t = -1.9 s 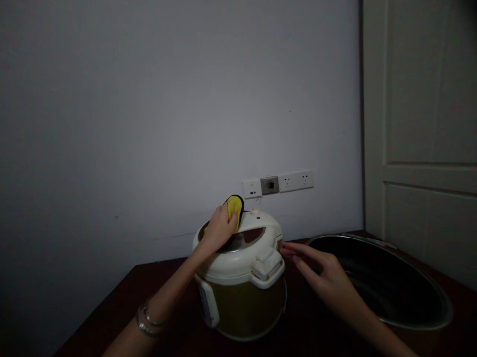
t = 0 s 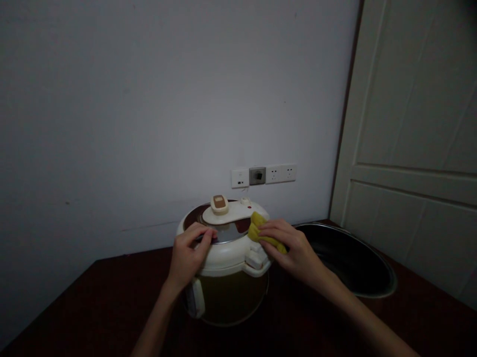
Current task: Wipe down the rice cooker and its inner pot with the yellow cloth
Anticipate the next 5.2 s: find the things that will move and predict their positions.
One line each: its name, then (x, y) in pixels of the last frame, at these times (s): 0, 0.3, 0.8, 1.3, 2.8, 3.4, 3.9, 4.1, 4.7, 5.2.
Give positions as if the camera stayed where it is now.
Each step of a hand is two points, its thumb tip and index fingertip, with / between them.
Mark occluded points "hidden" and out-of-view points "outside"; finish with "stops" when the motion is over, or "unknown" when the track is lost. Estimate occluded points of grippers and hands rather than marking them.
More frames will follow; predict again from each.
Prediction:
yellow cloth: (262, 232) (264, 227) (263, 228) (258, 227) (275, 235) (272, 239) (272, 245) (272, 247) (271, 247) (269, 235)
right hand: (265, 242)/(256, 238) (266, 241)/(256, 235) (260, 239)/(250, 226) (264, 240)/(253, 240) (271, 236)/(264, 226) (275, 255)/(262, 250) (275, 256)/(265, 251) (274, 252)/(265, 248) (275, 256)/(264, 252) (269, 244)/(264, 228)

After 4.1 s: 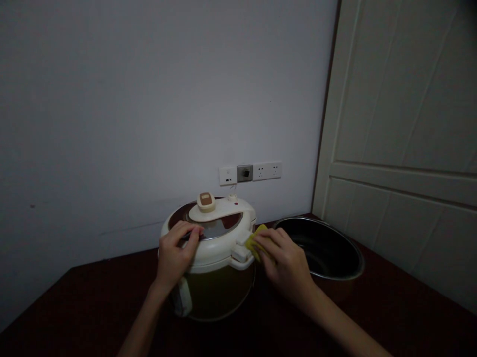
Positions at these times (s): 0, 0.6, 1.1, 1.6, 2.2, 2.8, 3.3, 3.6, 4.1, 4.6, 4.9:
yellow cloth: (256, 241) (255, 241) (254, 230) (241, 243) (245, 244) (237, 251) (233, 258) (245, 259) (246, 258) (233, 254) (253, 262)
right hand: (258, 246)/(251, 242) (259, 250)/(249, 247) (254, 239)/(249, 224) (248, 257)/(238, 253) (255, 265)/(241, 260) (249, 267)/(234, 252) (243, 265)/(228, 252) (254, 270)/(239, 258) (253, 270)/(239, 260) (238, 269)/(226, 257) (248, 291)/(232, 279)

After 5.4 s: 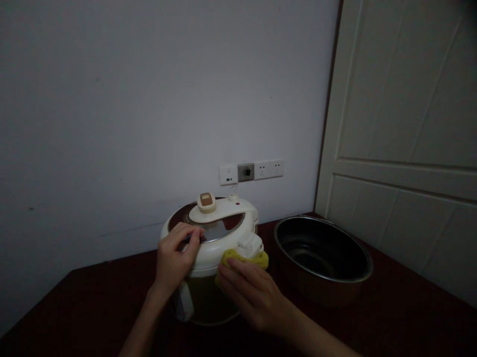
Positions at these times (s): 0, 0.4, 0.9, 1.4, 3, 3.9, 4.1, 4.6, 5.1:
yellow cloth: (240, 261) (277, 241) (273, 265) (269, 233) (264, 225) (261, 275) (250, 290) (190, 299) (183, 270)
left hand: (199, 231)/(203, 237) (199, 231)/(203, 237) (199, 232)/(202, 236) (194, 235)/(201, 240) (163, 238)/(170, 225) (163, 235)/(170, 222) (163, 235)/(170, 222) (160, 225)/(167, 221) (191, 194)/(196, 193)
right hand: (236, 296)/(219, 282) (275, 246)/(269, 233) (270, 263)/(267, 244) (266, 226)/(262, 218) (265, 215)/(260, 212) (262, 295)/(250, 287) (253, 319)/(237, 312) (187, 337)/(176, 319) (170, 305)/(160, 286)

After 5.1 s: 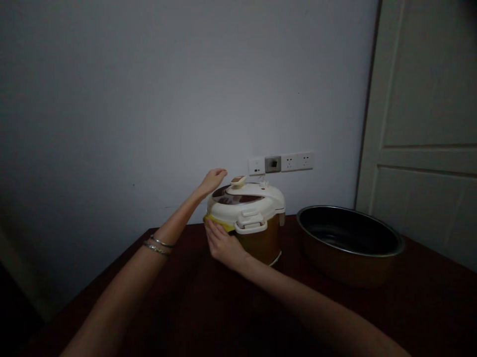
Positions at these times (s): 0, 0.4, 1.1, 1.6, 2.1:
yellow cloth: (219, 224) (245, 247) (249, 240) (259, 258) (289, 254)
left hand: (226, 173)/(229, 173) (217, 181)/(219, 179) (217, 190)/(220, 185) (217, 189)/(220, 185) (208, 192)/(209, 186)
right hand: (211, 243)/(205, 231) (243, 267)/(230, 260) (254, 261)/(239, 259) (263, 280)/(251, 275) (291, 253)/(286, 242)

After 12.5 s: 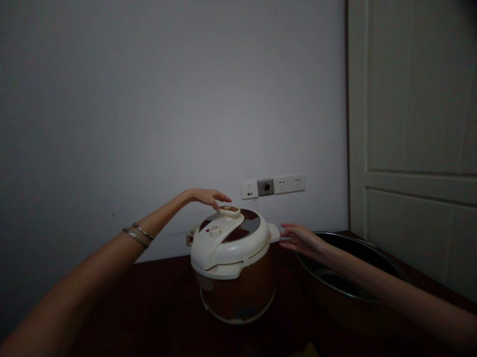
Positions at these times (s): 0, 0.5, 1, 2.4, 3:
white rice cooker lid: (230, 237) (230, 238) (225, 227) (184, 200) (163, 204)
left hand: (218, 211)/(231, 205) (224, 217)/(239, 215) (213, 211)/(228, 205) (173, 198)/(182, 182) (156, 202)/(159, 195)

